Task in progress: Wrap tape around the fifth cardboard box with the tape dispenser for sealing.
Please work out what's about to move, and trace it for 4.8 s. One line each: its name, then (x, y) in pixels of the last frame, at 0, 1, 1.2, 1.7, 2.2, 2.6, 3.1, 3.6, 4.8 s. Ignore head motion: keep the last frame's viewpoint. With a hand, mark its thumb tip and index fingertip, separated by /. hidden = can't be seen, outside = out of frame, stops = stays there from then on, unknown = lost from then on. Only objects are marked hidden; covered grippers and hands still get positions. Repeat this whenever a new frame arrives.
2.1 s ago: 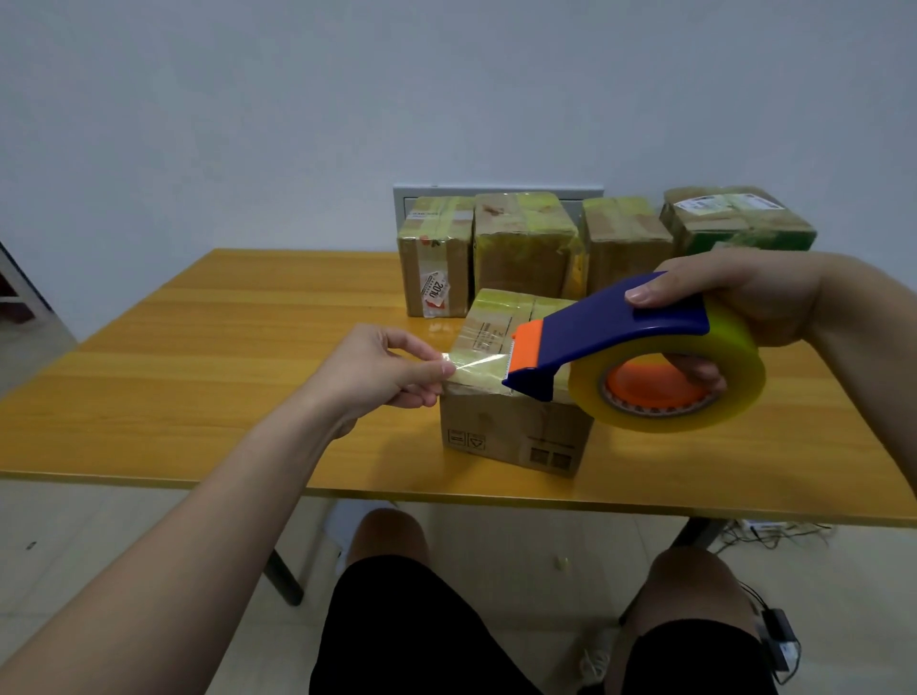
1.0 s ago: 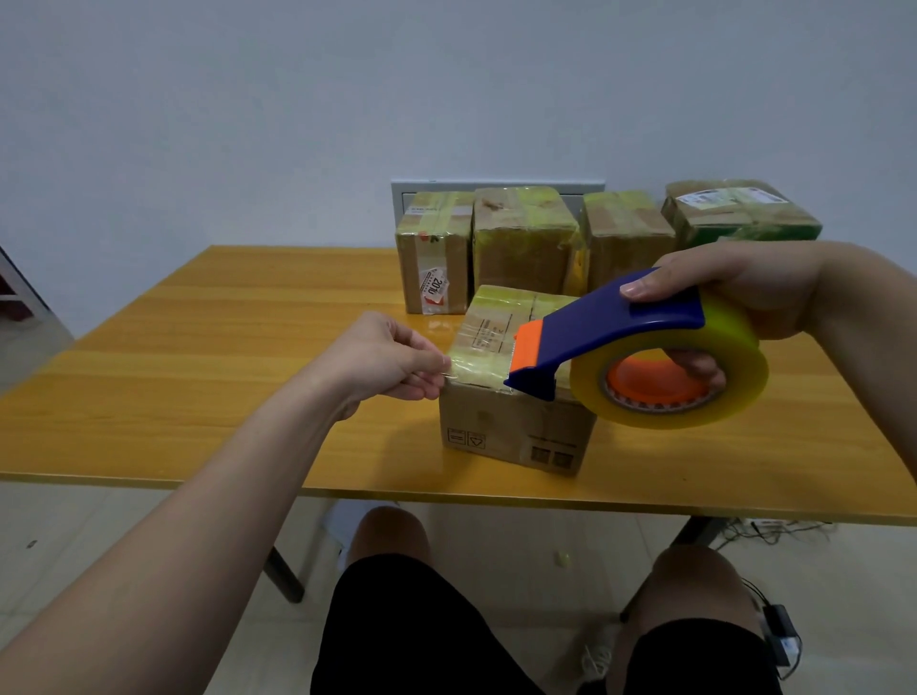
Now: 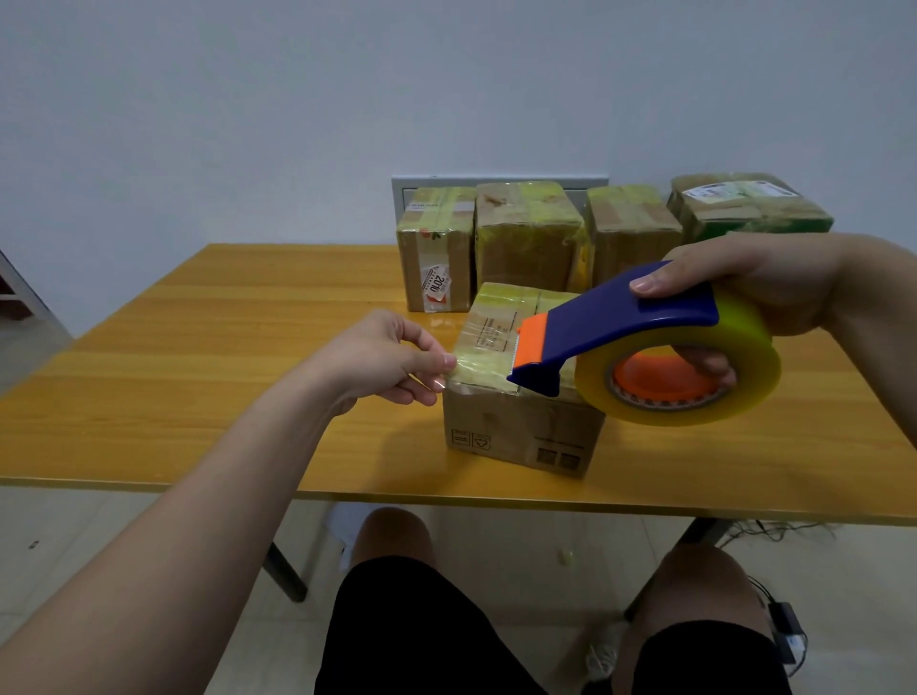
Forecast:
blue and orange tape dispenser with yellow tape roll: (653, 340) (655, 341) (696, 345) (797, 356) (788, 380) (783, 370) (780, 342) (784, 350) (809, 372)
left hand: (455, 360)/(445, 366) (511, 320)/(517, 303) (522, 318)/(517, 300) (543, 336)/(516, 303) (554, 343)/(541, 324) (604, 340)/(575, 313) stops
right hand: (635, 294)/(628, 351) (628, 294)/(610, 350) (671, 294)/(642, 350) (787, 312)/(741, 362) (778, 343)/(732, 380) (769, 339)/(738, 379) (725, 325)/(738, 360) (710, 326)/(729, 367) (774, 342)/(765, 382)

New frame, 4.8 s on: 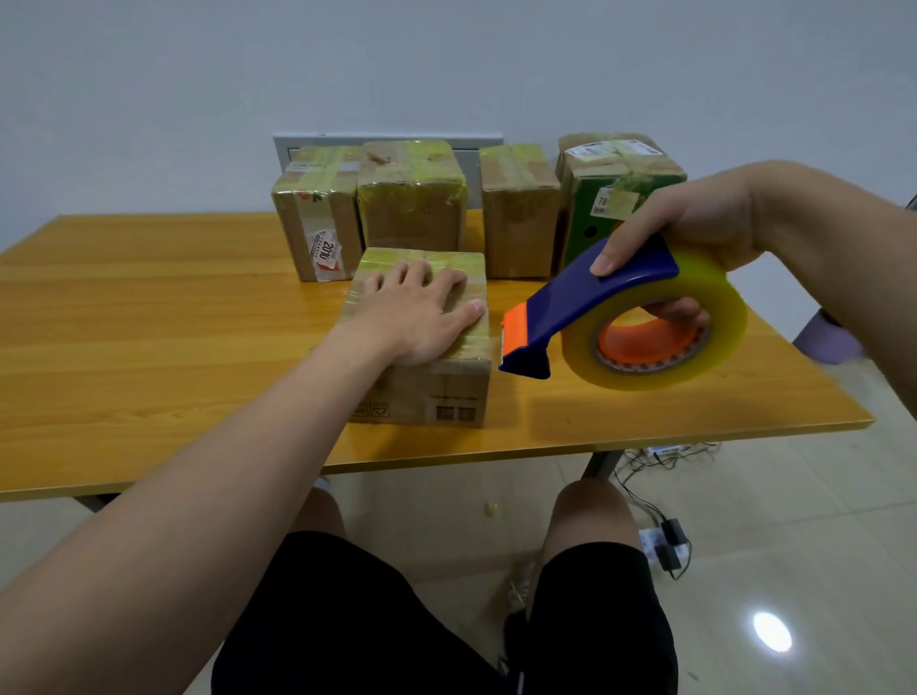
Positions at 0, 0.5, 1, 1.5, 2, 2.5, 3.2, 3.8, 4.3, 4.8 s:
blue and orange tape dispenser with yellow tape roll: (632, 310) (600, 338) (572, 362) (541, 204) (432, 213) stops
left hand: (480, 299)/(462, 271) (480, 299)/(463, 270) (480, 300)/(462, 272) (443, 293)/(453, 294) (389, 271)/(398, 268) (412, 334)/(421, 318) (409, 372)/(407, 320) (465, 365)/(400, 329) (500, 362)/(419, 306) (496, 324)/(418, 299)

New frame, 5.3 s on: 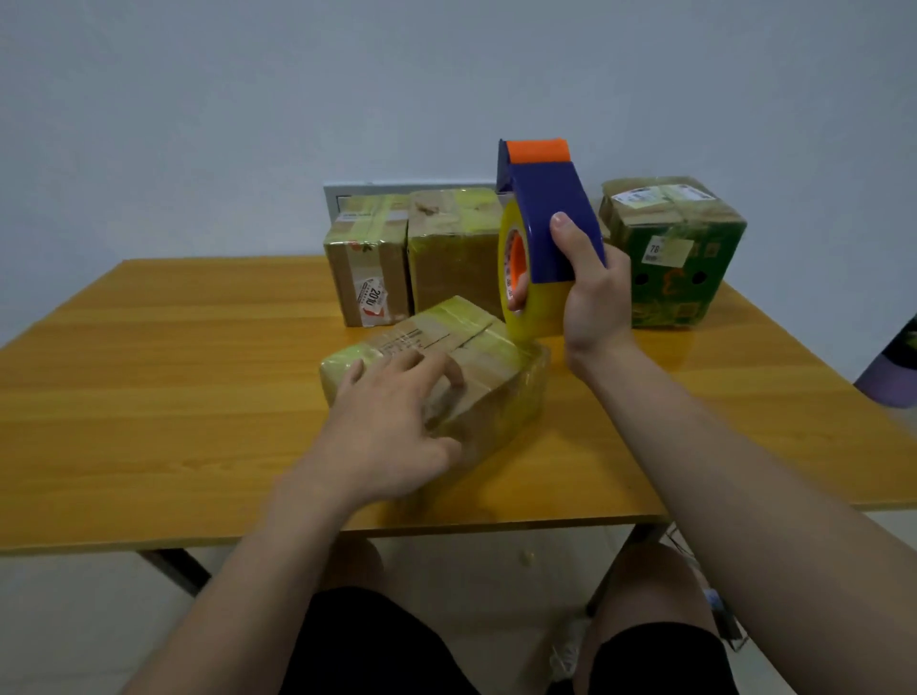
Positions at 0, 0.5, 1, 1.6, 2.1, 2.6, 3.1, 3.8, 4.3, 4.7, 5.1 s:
blue and orange tape dispenser with yellow tape roll: (539, 244) (534, 272) (517, 288) (593, 331) (581, 325) (631, 335) (601, 327) (617, 346) (608, 345) stops
small taped cardboard box with printed QR codes: (437, 390) (435, 403) (491, 434) (489, 406) stops
left hand: (460, 443)/(464, 386) (433, 376)/(420, 375) (504, 498)/(496, 413) (429, 285)/(454, 315) (456, 320)/(475, 324) (430, 354)/(436, 359) (414, 371)/(405, 379) (423, 377)/(407, 384) (423, 385)/(411, 389) (420, 387)/(407, 392) (423, 395)/(409, 397)
right hand: (555, 220)/(527, 242) (560, 229)/(517, 259) (534, 246)/(498, 288) (623, 298)/(573, 338) (610, 276)/(585, 323) (630, 268)/(618, 333) (587, 274)/(582, 335) (599, 291)/(575, 353) (580, 297)/(569, 360) (573, 306)/(566, 364) (573, 310)/(568, 367)

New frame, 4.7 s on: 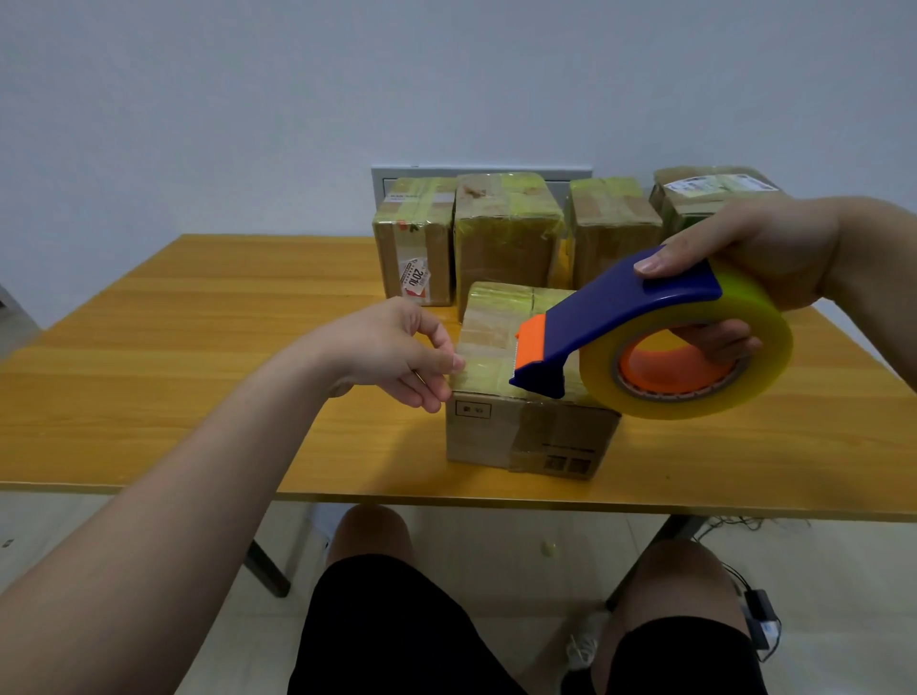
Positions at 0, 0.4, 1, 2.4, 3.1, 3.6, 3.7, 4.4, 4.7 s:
blue and orange tape dispenser with yellow tape roll: (663, 328) (664, 331) (662, 330) (665, 348) (676, 350) (767, 384) (770, 387) (811, 396) (794, 385)
left hand: (464, 362)/(451, 367) (467, 370)/(453, 372) (468, 362)/(455, 369) (467, 380)/(444, 387) (522, 275)/(527, 290) (588, 331)/(579, 315) (594, 334)/(579, 312) (617, 371)/(583, 311) (617, 373)/(582, 311)
right hand: (632, 283)/(617, 344) (632, 287)/(620, 347) (633, 287)/(611, 344) (634, 309)/(615, 365) (650, 307)/(621, 361) (759, 334)/(701, 382) (757, 336)/(703, 383) (805, 364)/(754, 401) (752, 357)/(744, 398)

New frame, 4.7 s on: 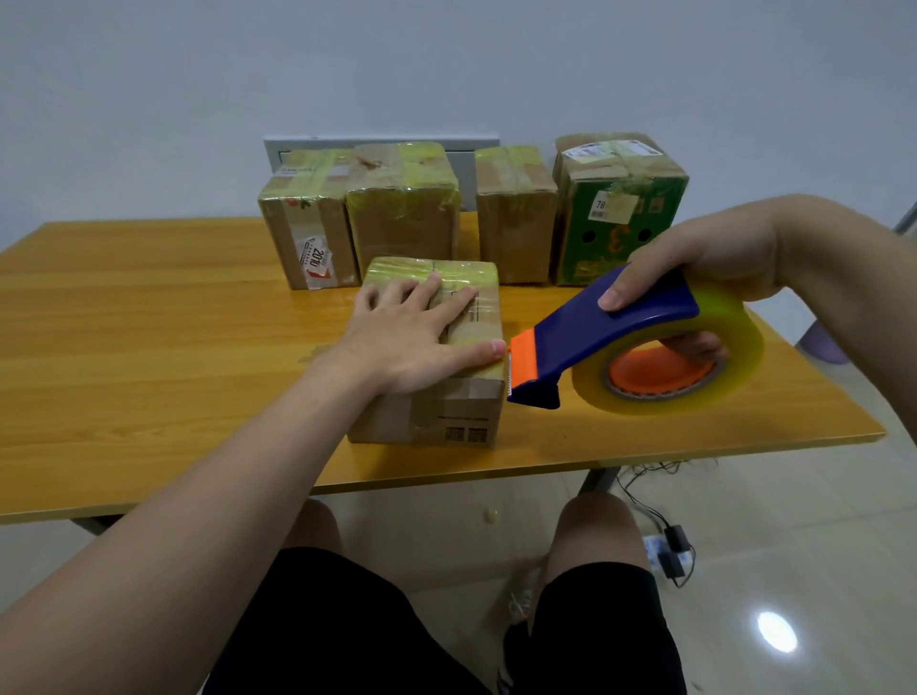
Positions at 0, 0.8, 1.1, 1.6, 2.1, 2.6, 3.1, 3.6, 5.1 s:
blue and orange tape dispenser with yellow tape roll: (646, 338) (618, 257) (497, 205) (438, 222) (454, 213) (442, 217) stops
left hand: (501, 340)/(476, 282) (498, 339)/(477, 286) (438, 326)/(438, 308) (422, 305)/(398, 311) (494, 352)/(473, 352) (512, 369)/(505, 367) (511, 374)/(494, 347) (484, 336)/(445, 337) (391, 342)/(415, 341)
right hand: (607, 314)/(609, 354) (543, 246)/(571, 267) (501, 136)/(491, 191) (462, 212)/(438, 257) (479, 192)/(442, 207) (457, 197)/(431, 227) (457, 204)/(432, 232) (451, 205)/(431, 235) (455, 205)/(429, 240)

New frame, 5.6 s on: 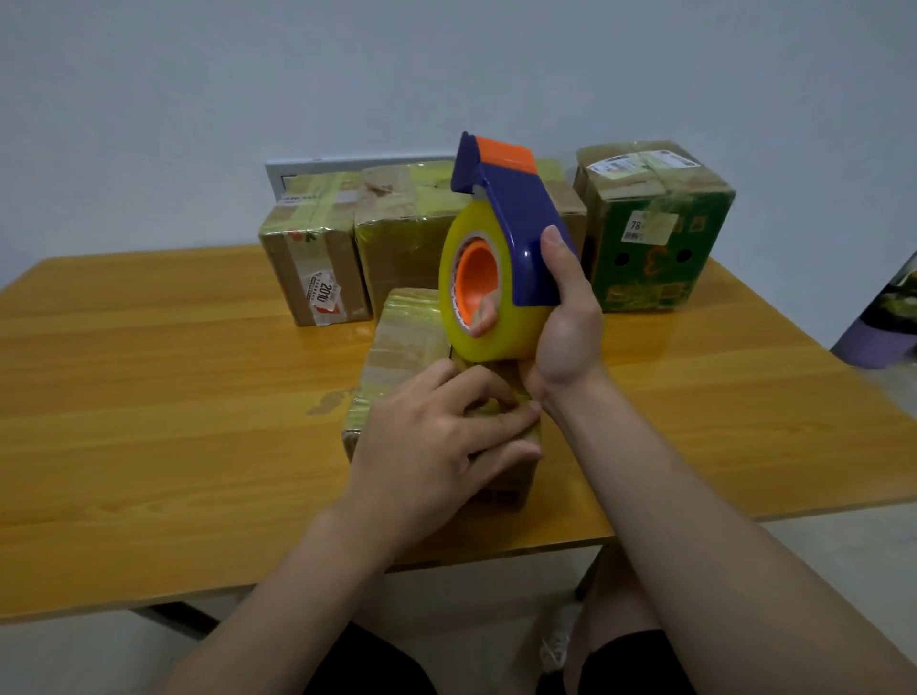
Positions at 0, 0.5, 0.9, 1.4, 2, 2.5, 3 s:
blue and orange tape dispenser with yellow tape roll: (502, 255) (524, 240) (604, 250) (623, 327) (597, 377) (613, 388) (613, 388)
small taped cardboard box with printed QR codes: (444, 401) (444, 401) (444, 401) (444, 401) (450, 405) (375, 415) (193, 384)
left hand: (535, 436)/(531, 402) (548, 451)/(549, 426) (582, 424)/(539, 372) (557, 431)/(487, 337) (556, 433)/(478, 348) (341, 463)/(372, 380) (188, 412)/(135, 365)
right hand: (534, 238)/(507, 241) (547, 219)/(508, 232) (636, 222)/(587, 244) (682, 282)/(623, 282) (676, 345)/(667, 380) (465, 307)/(484, 283) (234, 336)/(300, 317)

